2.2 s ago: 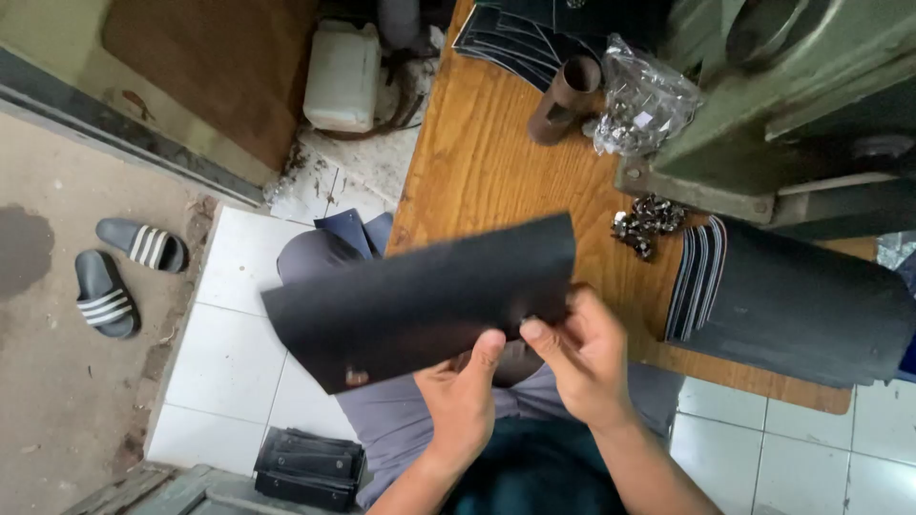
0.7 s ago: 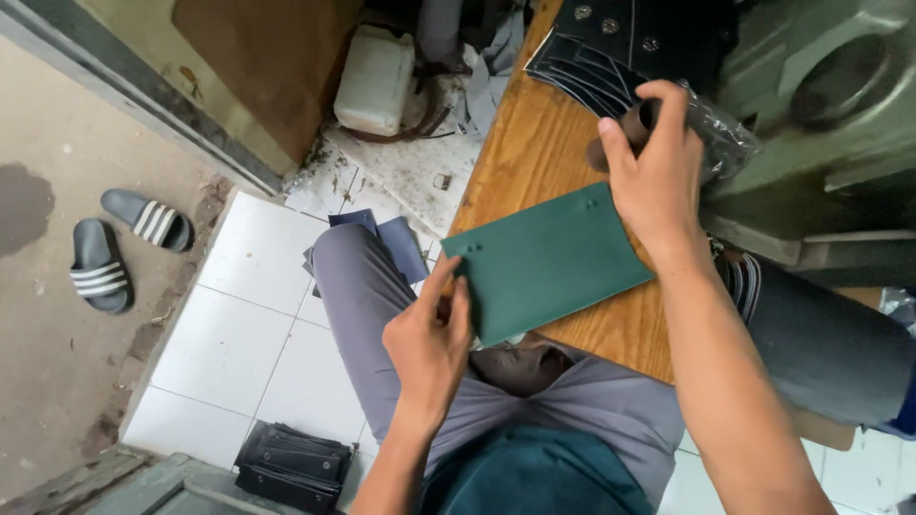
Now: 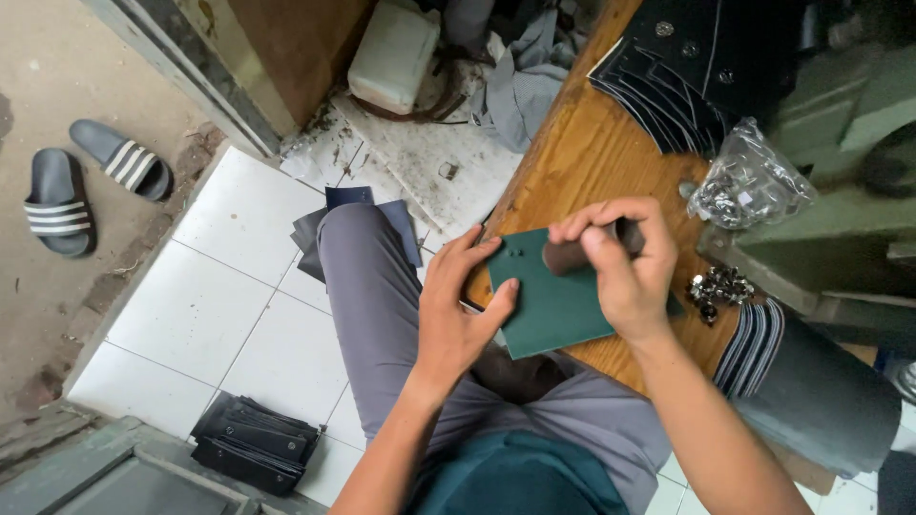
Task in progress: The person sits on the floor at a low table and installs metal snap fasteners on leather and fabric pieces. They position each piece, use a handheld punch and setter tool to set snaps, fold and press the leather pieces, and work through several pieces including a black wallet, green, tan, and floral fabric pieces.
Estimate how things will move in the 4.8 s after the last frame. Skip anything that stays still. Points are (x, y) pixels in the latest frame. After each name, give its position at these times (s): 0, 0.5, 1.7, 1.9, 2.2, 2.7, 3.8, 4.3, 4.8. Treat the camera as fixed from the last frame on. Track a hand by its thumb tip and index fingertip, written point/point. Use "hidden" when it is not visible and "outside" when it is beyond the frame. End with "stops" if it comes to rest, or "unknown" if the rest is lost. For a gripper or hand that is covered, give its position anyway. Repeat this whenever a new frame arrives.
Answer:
black leather piece with green backing: (572, 293) (597, 282) (606, 280) (606, 281) (593, 273) (570, 287) (563, 291) stops
rusty metal pipe tool: (590, 248) (535, 221) (543, 235) (528, 242) (502, 257) (553, 233) (637, 324) (657, 249) (646, 248)
left hand: (518, 281)/(498, 242) (516, 277)/(494, 237) (511, 279)/(475, 223) (520, 285)/(482, 223) (515, 289)/(488, 242) (516, 279)/(477, 222) (580, 286)/(596, 228) (594, 304)/(606, 238) (595, 303)/(603, 240)
right hand: (590, 224)/(599, 224) (495, 196)/(502, 241) (601, 176)/(581, 202) (571, 187)/(551, 214) (489, 226)/(486, 262) (568, 184)/(556, 215) (708, 293)/(678, 310) (658, 204)/(643, 236) (617, 211)/(613, 247)

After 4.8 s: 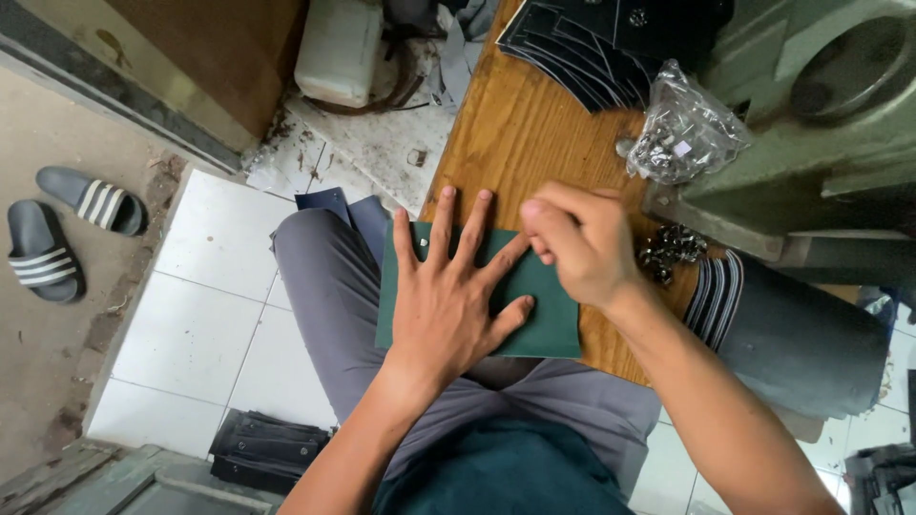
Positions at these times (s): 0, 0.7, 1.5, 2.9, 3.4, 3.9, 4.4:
rusty metal pipe tool: (561, 240) (610, 246) (557, 252) (609, 257) (610, 253) (596, 258) (634, 276)
left hand: (529, 300)/(530, 233) (537, 310)/(528, 224) (537, 319)/(506, 211) (542, 319)/(513, 216) (538, 313)/(532, 229) (538, 309)/(535, 227) (537, 307)/(514, 213)
right hand: (522, 206)/(530, 243) (687, 206)/(652, 223) (560, 207)/(542, 233) (617, 220)/(598, 245) (635, 217)/(608, 245) (586, 225)/(572, 260) (671, 233)/(639, 255)

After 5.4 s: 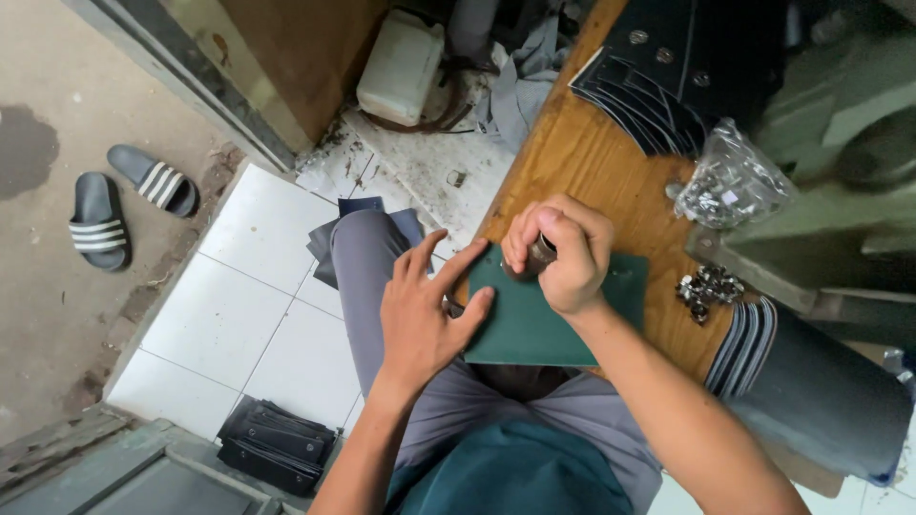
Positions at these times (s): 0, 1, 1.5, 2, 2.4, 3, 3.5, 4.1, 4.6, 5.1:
black leather piece with green backing: (551, 315) (541, 312) (548, 316) (546, 301) (525, 303) (516, 268) (568, 142) (740, 53) (701, 49) (701, 49)
rusty metal pipe tool: (535, 255) (518, 255) (480, 265) (544, 243) (652, 210) (673, 196) stops
left hand: (493, 292)/(485, 239) (485, 296)/(471, 241) (486, 305)/(466, 256) (482, 294)/(464, 247) (449, 294)/(447, 274) (428, 296)/(433, 235) (536, 212)/(532, 176) (719, 44)/outside (733, 343)/(743, 322) (791, 418)/(804, 353)
right hand: (541, 212)/(525, 245) (516, 217)/(505, 246) (435, 236)/(456, 278) (545, 189)/(524, 227) (702, 157)/(666, 190) (574, 317)/(570, 302) (588, 352)/(591, 299) (678, 423)/(677, 387) (874, 445)/outside (877, 448)/(911, 441)

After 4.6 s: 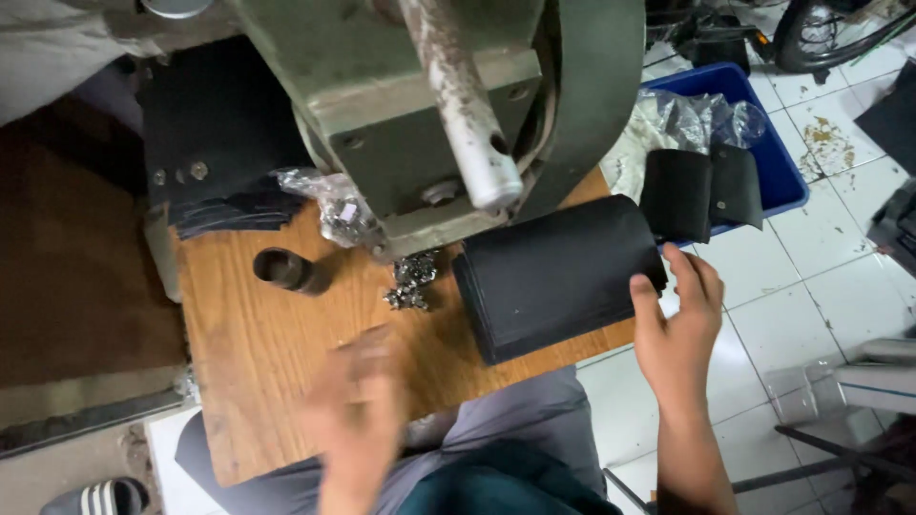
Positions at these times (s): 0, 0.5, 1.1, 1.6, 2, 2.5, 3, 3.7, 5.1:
black leather piece with tan backing: (561, 275) (558, 270) (380, 371) (316, 360) (291, 380) stops
metal snap fastener: hidden hidden hidden hidden (375, 303) (344, 424) (351, 450) hidden (342, 485)
metal snap fastener: hidden hidden hidden hidden (369, 305) (339, 427) (348, 452) (380, 345) (384, 346)
left hand: (382, 362)/(385, 333) (518, 346)/(475, 294) (310, 453)/(286, 436) (287, 416)/(213, 407) (262, 445)/(243, 434) (337, 435)/(331, 417) (342, 459)/(333, 466) (318, 457)/(310, 454) (336, 495)/(329, 497)
right hand: (635, 282)/(666, 249) (636, 284)/(660, 250) (493, 405)/(514, 369) (382, 294)/(382, 251) (380, 317)/(367, 290) (364, 427)/(352, 416) (368, 451)/(363, 442) (391, 347)/(380, 329) (348, 485)/(353, 469)

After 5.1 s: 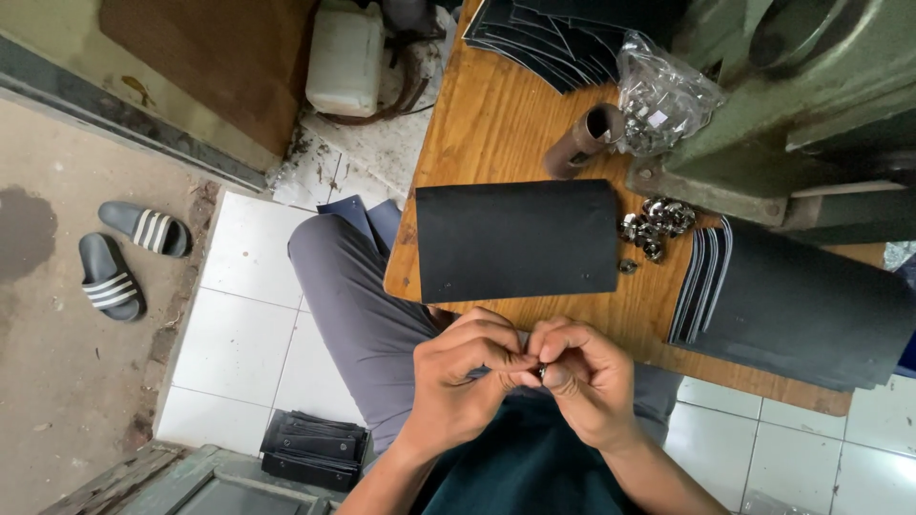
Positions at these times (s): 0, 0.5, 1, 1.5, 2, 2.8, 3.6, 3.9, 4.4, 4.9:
black leather piece with tan backing: (517, 240) (517, 240) (516, 244) (494, 266) (447, 257) (463, 238) (465, 247) (441, 259) (424, 268) (407, 245)
metal snap fastener: (540, 370) (523, 325) (500, 310) (483, 352) (456, 349) (456, 348) (439, 330) (401, 334) (373, 334) (324, 297)
metal snap fastener: (627, 266) (627, 266) (627, 266) (627, 266) (627, 266) (627, 266) (627, 266) (625, 263) (519, 288) (570, 299)
left hand: (542, 377)/(529, 374) (423, 265)/(409, 245) (457, 308)/(455, 296) (428, 334)/(448, 333) (426, 347)/(439, 347) (442, 360)/(444, 347) (432, 327)/(432, 319) (399, 330)/(398, 329) (399, 329)/(394, 293) (458, 291)/(458, 300)
right hand: (542, 374)/(541, 360) (526, 326)/(524, 314) (506, 310)/(508, 297) (491, 360)/(490, 354) (463, 357)/(459, 350) (468, 342)/(459, 339) (565, 304)/(569, 301) (620, 269)/(640, 263) (522, 302)/(523, 285) (565, 300)/(563, 287)

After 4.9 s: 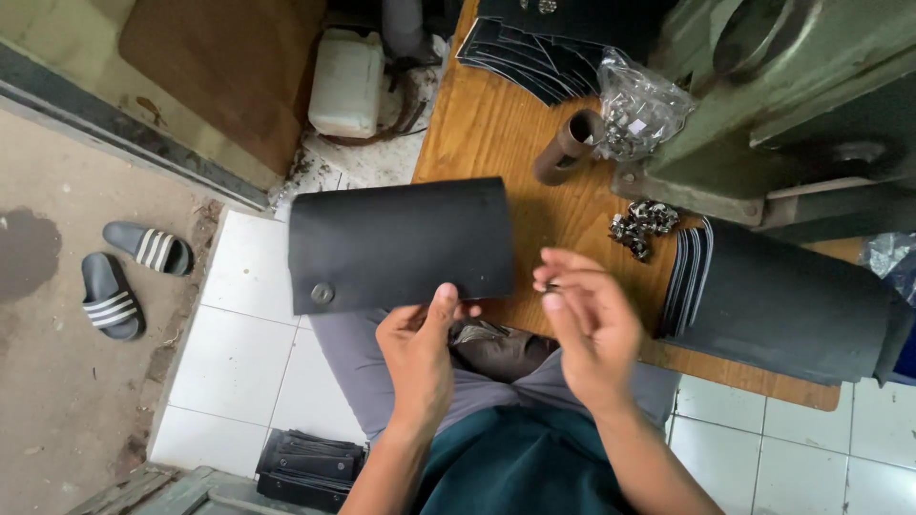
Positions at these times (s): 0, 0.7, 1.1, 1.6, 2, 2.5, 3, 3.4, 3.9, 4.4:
rusty metal pipe tool: (568, 147) (568, 147) (568, 147) (568, 147) (568, 147) (568, 147) (568, 147) (568, 147) (570, 128) (448, 242)
black leather piece with tan backing: (401, 245) (398, 275) (396, 278) (411, 285) (421, 297) (423, 292) (479, 295) (467, 311) (477, 246) (473, 258)
metal snap fastener: (322, 293) (340, 360) (344, 367) (361, 381) (374, 389) (377, 378) (399, 294) (391, 319) (397, 292) (403, 265)
metal snap fastener: (551, 288) (541, 313) (528, 314) (523, 315) (529, 311) (520, 302) (529, 256) (501, 239) (497, 171) (490, 187)
left hand: (449, 288)/(449, 297) (472, 309)/(466, 309) (474, 311)/(480, 323) (499, 327)/(496, 316) (504, 333)/(506, 328) (502, 325)/(502, 319) (459, 341)/(468, 350) (379, 323)/(378, 331) (415, 268)/(392, 251) (419, 296)/(386, 247)
right hand: (548, 291)/(546, 279) (539, 329)/(553, 317) (525, 329)/(537, 305) (525, 319)/(530, 311) (533, 317)/(553, 266) (524, 305)/(548, 248) (541, 257)/(548, 259) (537, 221)/(558, 187) (537, 122)/(575, 93) (425, 251)/(430, 217)

